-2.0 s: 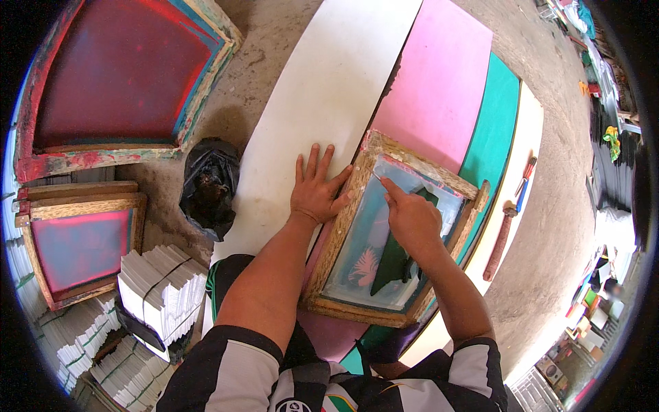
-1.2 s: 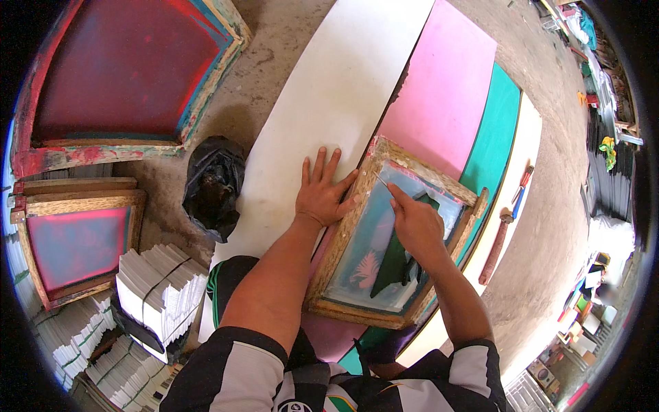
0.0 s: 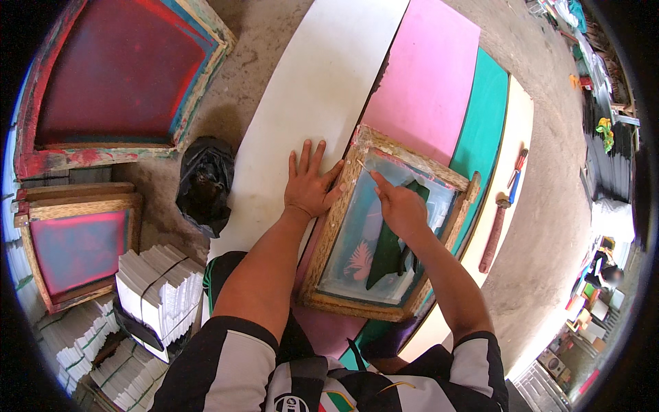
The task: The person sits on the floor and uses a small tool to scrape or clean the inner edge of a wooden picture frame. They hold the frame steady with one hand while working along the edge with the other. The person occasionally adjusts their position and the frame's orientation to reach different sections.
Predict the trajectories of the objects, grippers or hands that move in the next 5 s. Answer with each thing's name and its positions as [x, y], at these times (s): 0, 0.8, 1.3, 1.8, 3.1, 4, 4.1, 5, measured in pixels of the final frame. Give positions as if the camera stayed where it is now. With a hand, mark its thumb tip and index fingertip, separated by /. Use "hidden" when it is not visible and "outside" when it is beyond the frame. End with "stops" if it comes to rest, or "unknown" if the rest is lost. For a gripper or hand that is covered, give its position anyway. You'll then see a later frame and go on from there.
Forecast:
small red-handled screwdriver: [373, 175] [373, 178] [380, 171] [372, 176] [370, 176] [371, 179] [368, 179] [383, 212]
right hand: [379, 193]/[377, 175] [377, 185]/[370, 170] [384, 172]/[376, 165] [380, 189]/[375, 174] [378, 191]/[372, 175] [370, 183]/[365, 166] [370, 185]/[363, 170] [374, 220]/[385, 206]

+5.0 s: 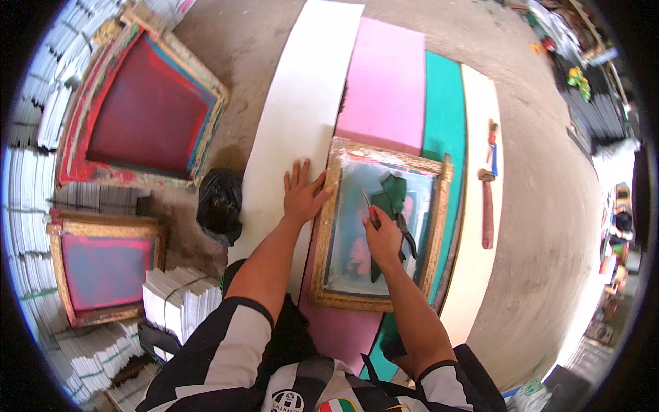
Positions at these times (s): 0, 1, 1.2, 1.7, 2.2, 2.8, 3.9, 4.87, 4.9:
wooden screen frame with pale blue mesh: [379, 227] [373, 226] [371, 227] [376, 229] [377, 233] [382, 244] [375, 253] stops
small red-handled screwdriver: [372, 211] [430, 213] [428, 213] [431, 207] [425, 240] [427, 268] [378, 216] [366, 219] [369, 219]
left hand: [329, 189]/[322, 170] [322, 223]/[306, 196] [322, 223]/[306, 197] [326, 219]/[309, 192] [326, 233]/[313, 216] [332, 259]/[320, 242] [328, 272]/[324, 253] [332, 245]/[318, 235] [333, 245]/[319, 236]
right hand: [365, 220]/[373, 206] [430, 221]/[436, 211] [427, 219]/[434, 212] [431, 215]/[438, 207] [421, 249]/[429, 240] [425, 275]/[428, 269] [377, 223]/[378, 213] [366, 227]/[369, 210] [368, 227]/[371, 211]

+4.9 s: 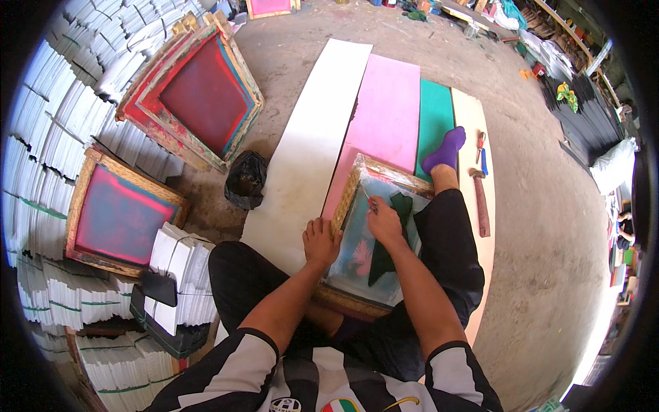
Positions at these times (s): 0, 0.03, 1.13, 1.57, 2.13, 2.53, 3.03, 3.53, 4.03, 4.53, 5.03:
right hand: [371, 210]/[374, 197] [373, 210]/[376, 198] [370, 198]/[368, 189] [369, 198]/[367, 191] [369, 204]/[366, 196] [365, 204]/[363, 193] [369, 196]/[364, 188] [366, 204]/[366, 196] [369, 197]/[365, 194] [366, 197]/[362, 196] [374, 200]/[369, 191]

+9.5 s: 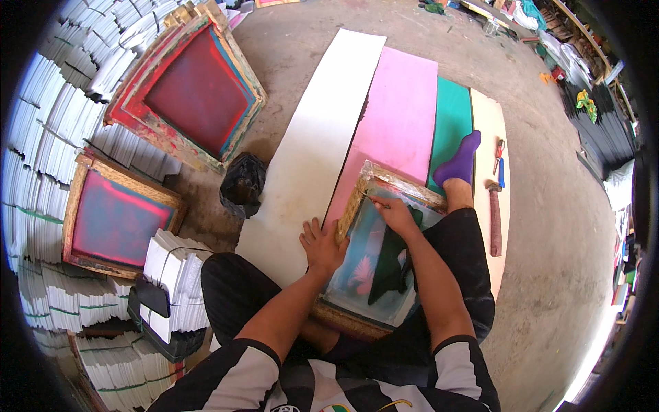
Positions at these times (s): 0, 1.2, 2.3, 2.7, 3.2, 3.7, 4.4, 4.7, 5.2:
small red-handled screwdriver: [378, 202] [364, 206] [360, 207] [360, 205] [368, 207] stops
right hand: [376, 204]/[372, 192] [369, 213]/[364, 205] [364, 214]/[357, 202] [366, 216]/[365, 207] [366, 210]/[362, 201] stops

